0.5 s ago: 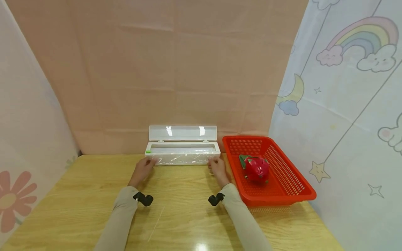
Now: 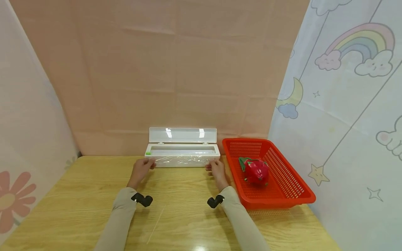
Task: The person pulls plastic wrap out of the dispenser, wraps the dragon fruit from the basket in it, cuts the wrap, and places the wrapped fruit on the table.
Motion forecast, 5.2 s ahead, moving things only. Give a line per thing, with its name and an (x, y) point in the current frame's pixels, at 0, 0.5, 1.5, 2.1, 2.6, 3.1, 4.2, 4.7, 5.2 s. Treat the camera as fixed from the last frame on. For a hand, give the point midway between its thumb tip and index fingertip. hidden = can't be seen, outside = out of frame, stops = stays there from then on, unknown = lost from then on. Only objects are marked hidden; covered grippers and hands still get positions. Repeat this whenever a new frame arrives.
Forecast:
left hand: (156, 163) (156, 162) (154, 162) (152, 163) (150, 163) (149, 164) (148, 164) (147, 166) (145, 169)
right hand: (212, 164) (211, 162) (212, 164) (214, 162) (214, 162) (216, 164) (221, 164) (222, 166) (224, 168)

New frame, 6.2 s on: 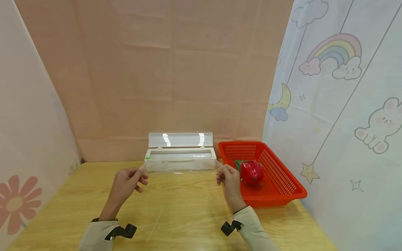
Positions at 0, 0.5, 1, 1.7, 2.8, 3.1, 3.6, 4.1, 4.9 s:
clear plastic wrap sheet: (181, 165) (181, 166) (182, 169) (182, 172) (183, 180) (183, 186) (182, 193) (182, 196) (181, 197)
left hand: (146, 175) (146, 176) (145, 182) (143, 190) (141, 212) (142, 220) (142, 235) (144, 241) (142, 243)
right hand: (223, 173) (225, 174) (227, 178) (228, 184) (228, 203) (228, 212) (225, 227) (223, 232) (222, 233)

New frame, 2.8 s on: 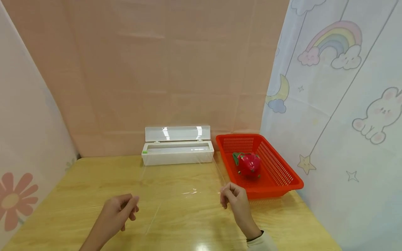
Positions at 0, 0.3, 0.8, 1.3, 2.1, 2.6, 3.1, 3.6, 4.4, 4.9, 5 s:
clear plastic wrap sheet: (179, 175) (180, 180) (179, 187) (180, 191) (179, 191) (179, 191) stops
left hand: (138, 207) (139, 215) (139, 229) (142, 234) (140, 236) (140, 236) (148, 221) (157, 212) (185, 188) (197, 181) (199, 181)
right hand: (225, 196) (225, 205) (222, 219) (220, 224) (219, 226) (219, 218) (217, 207) (229, 195) (239, 181) (242, 176) (243, 174)

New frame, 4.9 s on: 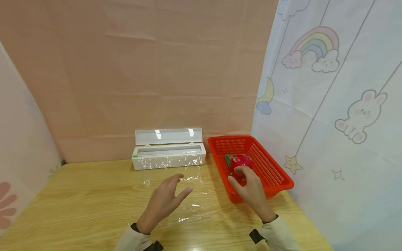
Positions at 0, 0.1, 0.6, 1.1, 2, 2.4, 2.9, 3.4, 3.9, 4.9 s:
left hand: (190, 185) (192, 184) (206, 179) (210, 179) (215, 176) (217, 177) (217, 177) (218, 178) (219, 177) (226, 174)
right hand: (235, 177) (235, 176) (238, 172) (240, 167) (242, 158) (245, 158) (246, 157) (245, 161) (245, 160) (241, 165)

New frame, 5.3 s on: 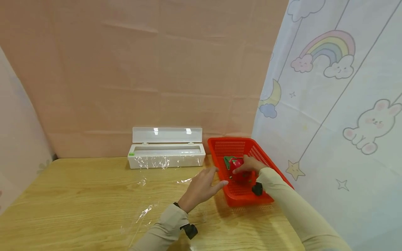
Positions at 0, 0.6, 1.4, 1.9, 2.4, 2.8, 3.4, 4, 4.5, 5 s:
red dragon fruit with green leaves: (240, 169) (240, 169) (241, 168) (241, 161) (239, 159) (234, 157) (221, 161) (207, 170) (195, 177) (188, 185)
left hand: (226, 179) (225, 177) (226, 178) (227, 177) (229, 175) (228, 170) (221, 169) (206, 179) (192, 184) (175, 187)
right hand: (241, 169) (241, 168) (245, 167) (246, 159) (245, 156) (241, 154) (227, 157) (213, 165) (201, 172) (194, 179)

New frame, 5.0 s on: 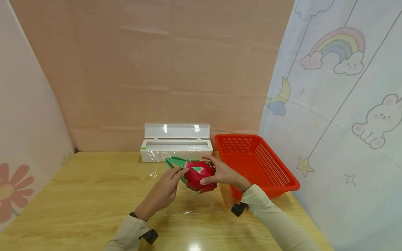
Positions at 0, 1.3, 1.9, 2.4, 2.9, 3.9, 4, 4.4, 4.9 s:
red dragon fruit with green leaves: (197, 176) (186, 189) (183, 190) (182, 192) (180, 185) (183, 182) stops
left hand: (185, 177) (175, 196) (171, 203) (172, 211) (168, 224) (160, 213) (160, 212) (159, 211) (160, 205)
right hand: (203, 170) (192, 184) (191, 182) (188, 190) (186, 184) (207, 210) (207, 209) (210, 207) (209, 201)

